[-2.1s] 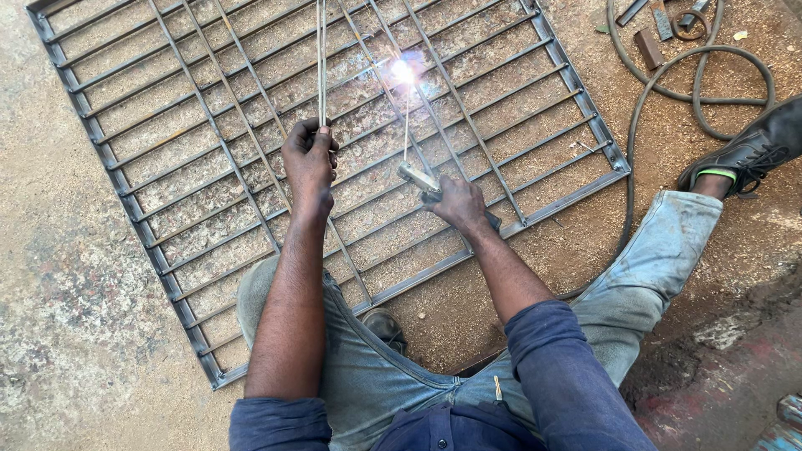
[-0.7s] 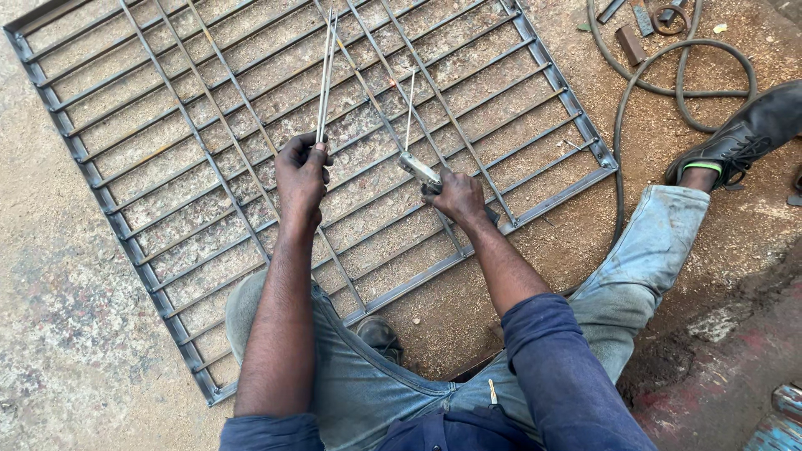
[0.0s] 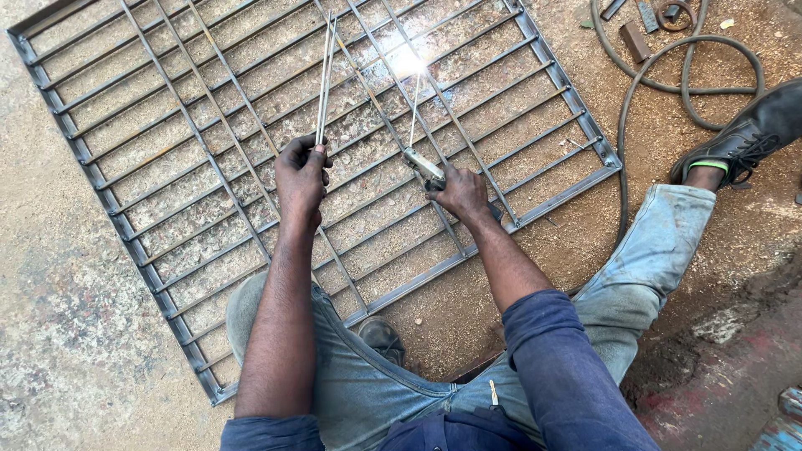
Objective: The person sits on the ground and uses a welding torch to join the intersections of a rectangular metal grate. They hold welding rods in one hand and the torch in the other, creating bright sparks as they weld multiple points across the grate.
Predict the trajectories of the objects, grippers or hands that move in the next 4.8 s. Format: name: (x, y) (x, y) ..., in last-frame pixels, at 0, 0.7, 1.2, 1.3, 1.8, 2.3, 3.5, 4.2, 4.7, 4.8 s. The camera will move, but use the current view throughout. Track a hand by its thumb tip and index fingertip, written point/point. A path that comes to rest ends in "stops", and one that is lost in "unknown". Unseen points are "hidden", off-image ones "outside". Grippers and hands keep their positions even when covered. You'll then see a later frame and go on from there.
welding torch (electrode holder): (436, 175) (436, 176) (436, 176) (437, 176) (437, 175) (434, 195) (428, 271) stops
bunch of welding rods: (322, 108) (322, 109) (322, 109) (322, 109) (323, 109) (323, 109) (335, 165) stops
left hand: (321, 150)/(321, 141) (321, 149)/(323, 140) (322, 149)/(324, 141) (323, 149)/(324, 141) (322, 150)/(323, 141) (321, 149)/(322, 140) (336, 167)/(334, 162) stops
right hand: (425, 195)/(443, 176) (423, 193)/(444, 175) (424, 195)/(444, 174) (424, 195)/(444, 174) (426, 194)/(445, 172) (421, 208)/(442, 193) (419, 279)/(434, 265) stops

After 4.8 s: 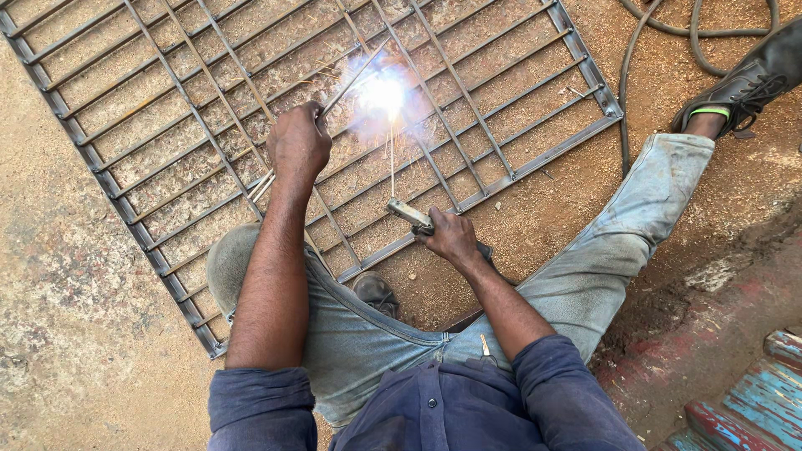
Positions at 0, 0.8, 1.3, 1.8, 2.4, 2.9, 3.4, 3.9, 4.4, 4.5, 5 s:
welding torch (electrode holder): (424, 223) (424, 223) (424, 223) (433, 206) (436, 204) (436, 203) (437, 203) (437, 201) (442, 195) (445, 191) (448, 186)
right hand: (413, 235)/(430, 220) (412, 233)/(429, 218) (412, 230)/(429, 218) (422, 216)/(441, 198) (423, 213)/(443, 191) (423, 217)/(442, 196) (424, 215)/(443, 189) (425, 214)/(443, 196) (429, 207)/(448, 187) (431, 203)/(451, 184) (437, 199)/(455, 183)

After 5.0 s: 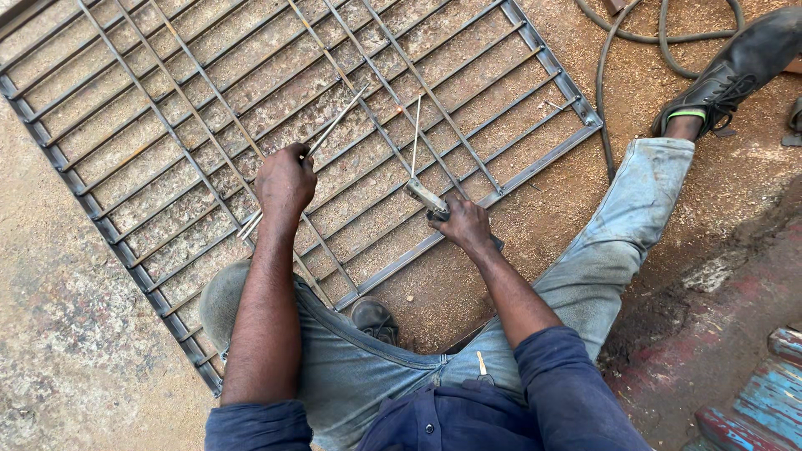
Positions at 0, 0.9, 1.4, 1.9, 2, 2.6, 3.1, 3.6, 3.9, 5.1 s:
welding torch (electrode holder): (437, 207) (440, 201) (440, 201) (441, 202) (441, 202) (443, 201) (438, 211) (429, 278) (439, 283) (439, 286)
bunch of welding rods: (307, 154) (308, 154) (308, 155) (307, 155) (306, 155) (307, 156) (308, 155) (312, 120) (305, 164) (333, 163)
left hand: (309, 161)/(307, 154) (309, 162)/(308, 156) (306, 164)/(305, 155) (308, 163)/(305, 156) (308, 163)/(305, 155) (308, 163)/(306, 157) (311, 161)/(308, 154) (311, 134)/(313, 131) (313, 168)/(312, 163) (345, 176)/(337, 172)
right hand: (427, 220)/(444, 203) (426, 215)/(447, 197) (427, 214)/(446, 199) (427, 215)/(447, 198) (428, 214)/(448, 197) (431, 214)/(450, 197) (427, 222)/(445, 208) (426, 284)/(440, 268) (436, 290)/(447, 277) (434, 297)/(449, 280)

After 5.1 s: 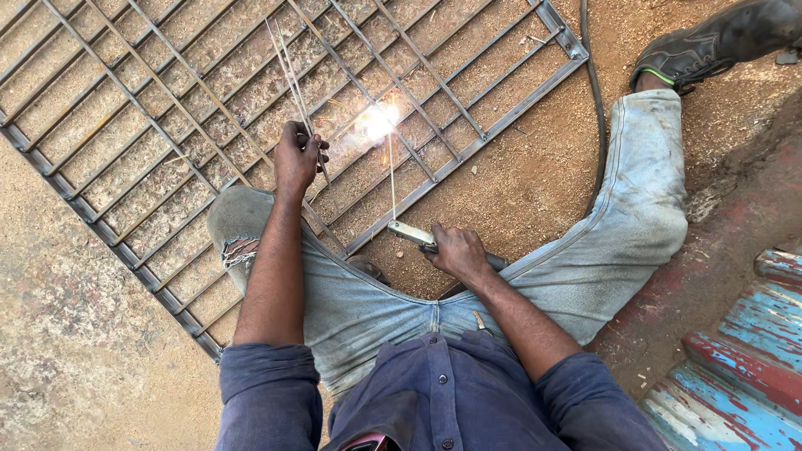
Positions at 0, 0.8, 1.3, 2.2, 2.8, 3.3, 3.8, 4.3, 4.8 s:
welding torch (electrode holder): (427, 241) (427, 239) (428, 238) (443, 223) stops
bunch of welding rods: (305, 119) (314, 124) (326, 141) (343, 147) (357, 140) (372, 132) (365, 138) stops
left hand: (319, 132)/(311, 128) (325, 139)/(318, 133) (335, 144)/(326, 137) (353, 163)/(341, 151) (367, 153)/(355, 140) (378, 154)/(368, 141) stops
right hand: (424, 251)/(437, 234) (424, 250)/(438, 235) (420, 250)/(437, 234) (437, 233)/(450, 214) stops

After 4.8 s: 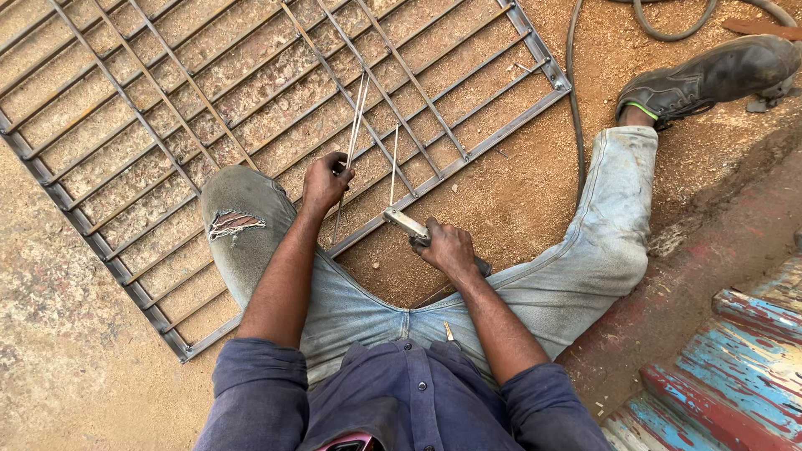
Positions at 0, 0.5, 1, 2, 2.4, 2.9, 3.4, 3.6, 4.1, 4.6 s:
welding torch (electrode holder): (419, 232) (419, 231) (419, 230) (419, 230) (419, 228) (420, 223) (428, 211) stops
right hand: (414, 245)/(428, 226) (412, 241)/(429, 229) (411, 243)/(429, 230) (413, 242)/(429, 225) (410, 239)/(429, 229) (411, 233)/(428, 217) (416, 221)/(435, 207) stops

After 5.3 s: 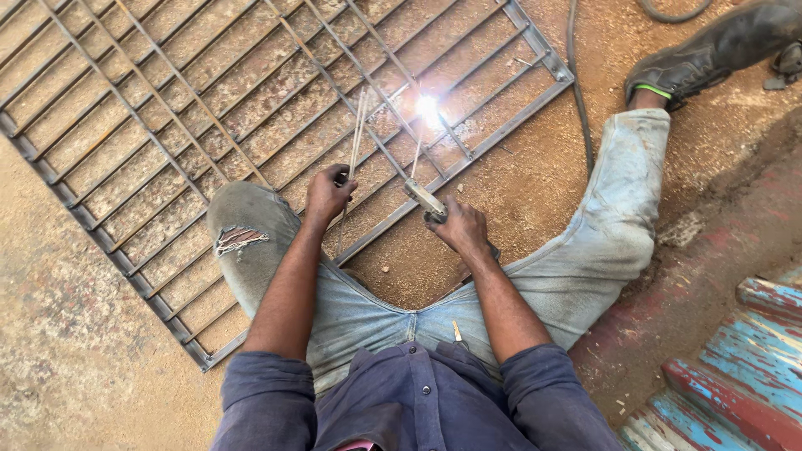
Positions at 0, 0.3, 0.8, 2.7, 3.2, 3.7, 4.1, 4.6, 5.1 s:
welding torch (electrode holder): (435, 208) (442, 209) (444, 205) (507, 23) (385, 62) (367, 40) (339, 45) (351, 56) (380, 59)
bunch of welding rods: (352, 165) (357, 160) (357, 164) (53, 341) (280, 349) (401, 354) (420, 369) (388, 409) (250, 394)
low rusty metal stool: (451, 289) (451, 289) (451, 289) (451, 289) (451, 289) (451, 289) (407, 341) (379, 368) (312, 393)
left hand: (362, 180)/(354, 166) (364, 180)/(356, 163) (363, 182)/(358, 171) (17, 337)/(62, 348) (314, 421)/(329, 438) (330, 434)/(346, 447) outside outside outside
right hand: (421, 221)/(444, 203) (425, 223)/(448, 203) (430, 220)/(451, 198) outside (373, 77)/outside (351, 47)/(348, 25) (332, 55)/(325, 40) (353, 80)/(347, 69) (364, 68)/(360, 59)

